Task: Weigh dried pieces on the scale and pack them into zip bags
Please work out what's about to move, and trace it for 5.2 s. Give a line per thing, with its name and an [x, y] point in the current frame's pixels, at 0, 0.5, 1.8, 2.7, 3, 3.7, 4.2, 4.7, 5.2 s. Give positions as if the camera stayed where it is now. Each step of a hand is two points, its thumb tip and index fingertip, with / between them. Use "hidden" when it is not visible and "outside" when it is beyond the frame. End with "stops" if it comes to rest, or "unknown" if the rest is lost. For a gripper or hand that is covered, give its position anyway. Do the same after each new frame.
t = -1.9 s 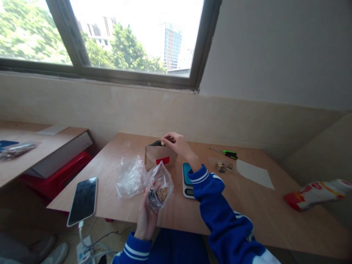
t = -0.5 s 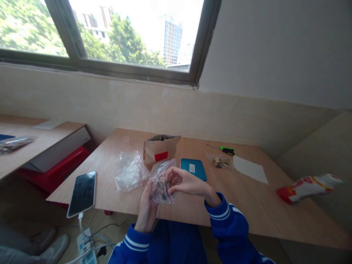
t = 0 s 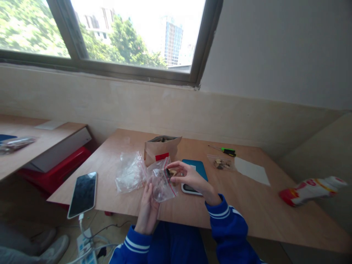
clear zip bag with red seal: [161, 181] [161, 181] [157, 179] [155, 180] [155, 177] [159, 176] [149, 180] [136, 172] [136, 171]
handful of dark dried pieces: [171, 174] [162, 184] hidden hidden hidden hidden hidden hidden hidden
handful of brown dried pieces: hidden hidden [151, 180] [154, 184] [154, 179] [158, 175] [165, 176] [172, 134] [166, 141]
left hand: [152, 183]/[154, 174] [156, 185]/[159, 177] [147, 183]/[149, 176] [145, 180]/[152, 174] [144, 180]/[149, 174] [139, 177]/[144, 169] [142, 174]/[143, 172] [127, 163]/[110, 159] [145, 175]/[142, 166]
right hand: [171, 181]/[168, 168] [164, 194]/[160, 180] [165, 143]/[161, 144] [148, 202]/[144, 188] [146, 197]/[147, 183] [155, 182]/[158, 165] [157, 187]/[155, 174] [168, 137]/[166, 127] [165, 136]/[159, 131]

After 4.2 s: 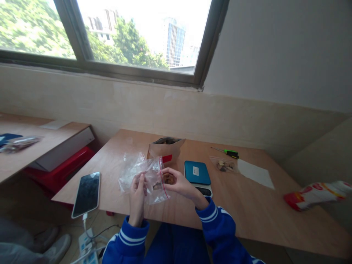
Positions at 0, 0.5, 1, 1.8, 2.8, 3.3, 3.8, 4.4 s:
clear zip bag with red seal: [152, 181] [139, 173] [139, 172] [139, 172] hidden hidden hidden hidden
clear zip bag with red seal: [224, 165] [224, 165] [224, 165] [224, 165] [195, 194] [183, 204] [173, 196] [175, 199]
handful of brown dried pieces: [169, 178] [175, 136] [170, 143] hidden hidden hidden hidden hidden
left hand: [145, 175]/[146, 174] [130, 164]/[113, 160] [147, 176]/[144, 167] [147, 176]/[144, 167] [173, 187]/[176, 181] [185, 204]/[184, 206] [179, 203]/[176, 207] [181, 204]/[180, 208]
right hand: [161, 188]/[159, 175] [172, 138]/[170, 129] [169, 138]/[162, 132] [197, 140]/[194, 137] [211, 180]/[206, 178] [194, 190]/[195, 187] [178, 197]/[172, 192] [182, 196]/[173, 196]

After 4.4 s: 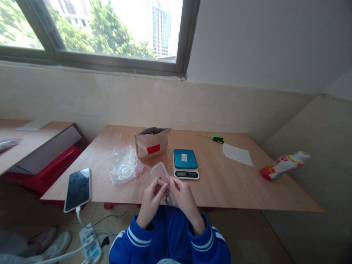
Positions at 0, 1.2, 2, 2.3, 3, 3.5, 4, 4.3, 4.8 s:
clear zip bag with red seal: [162, 182] [177, 177] [169, 186] [169, 185] [156, 176] [151, 175] [149, 174] [153, 172] [154, 165]
handful of dark and white dried slices: hidden [177, 181] [165, 182] [168, 181] [174, 129] [156, 130] hidden hidden hidden
handful of tan dried slices: hidden hidden [163, 198] [161, 198] [151, 190] [146, 189] [143, 187] [148, 183] [151, 172]
left hand: [167, 185]/[167, 189] [157, 180]/[162, 184] [155, 177]/[163, 172] [154, 176]/[163, 174] [146, 174]/[151, 169] [141, 175]/[145, 170] [134, 173]/[142, 166] [137, 170]/[145, 163] [143, 161]/[145, 157]
right hand: [169, 179]/[162, 180] [191, 162]/[184, 165] [165, 192]/[165, 171] [165, 192]/[166, 179] [170, 136]/[173, 128] [158, 134]/[155, 133] [163, 142]/[160, 144] [151, 176]/[147, 167] [151, 174]/[145, 166]

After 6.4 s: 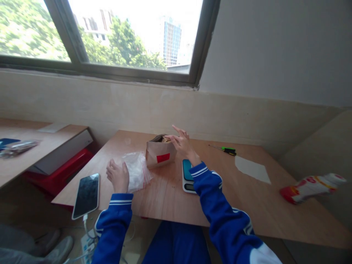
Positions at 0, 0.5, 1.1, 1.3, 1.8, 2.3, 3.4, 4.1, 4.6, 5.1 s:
left hand: [126, 162]/[117, 158] [144, 176]/[141, 167] [127, 169]/[129, 165] unknown
right hand: [170, 138]/[166, 137] [171, 138]/[168, 139] [171, 137]/[168, 137] [172, 139]/[167, 138] [169, 144]/[168, 137] [167, 149]/[171, 137] [164, 153]/[170, 139] [171, 174]/[170, 160] [206, 201]/[202, 205] [228, 212]/[225, 214]

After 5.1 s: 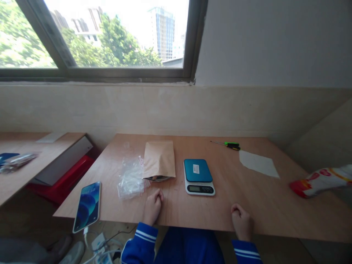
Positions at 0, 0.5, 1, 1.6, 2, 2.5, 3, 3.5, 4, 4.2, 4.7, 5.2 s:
left hand: [158, 198]/[161, 201] [158, 200]/[162, 203] [159, 201]/[163, 203] [159, 202]/[164, 204] [159, 202]/[165, 204] [160, 201]/[165, 203] [157, 194]/[160, 194] [158, 194]/[162, 196] [158, 194]/[161, 195] [156, 194]/[159, 196] [155, 194]/[158, 186] [155, 194]/[159, 193]
right hand: [235, 211]/[232, 214] [233, 212]/[227, 213] [232, 212]/[227, 213] [216, 204]/[205, 188] [213, 201]/[203, 189] [218, 196]/[207, 188] [235, 207]/[228, 204] [234, 207]/[227, 204] [234, 207]/[227, 203] [208, 198]/[201, 196] [158, 183]/[162, 177] [153, 175]/[162, 170]

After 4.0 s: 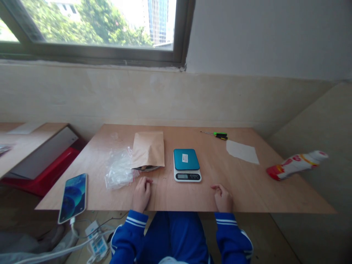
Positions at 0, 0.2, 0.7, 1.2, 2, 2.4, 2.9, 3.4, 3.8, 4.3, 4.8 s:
orange-brown dried slices: hidden hidden hidden hidden hidden [157, 171] [192, 157] [190, 153] [192, 155] stops
pale dried chunks: hidden hidden hidden hidden hidden [160, 179] [160, 179] [160, 179] [160, 179] [159, 178] [172, 165]
left hand: [147, 183]/[151, 184] [146, 183]/[149, 185] [145, 183]/[148, 176] [144, 183]/[149, 182] [144, 184]/[146, 189] stops
right hand: [218, 191]/[212, 188] [195, 185]/[188, 183] [148, 173]/[151, 167] [142, 165]/[152, 160] [145, 168]/[149, 167] [158, 173]/[157, 172] [194, 153]/[193, 152] [187, 159]/[186, 153] [187, 165]/[183, 160] [162, 183]/[159, 173] [174, 168]/[171, 163]

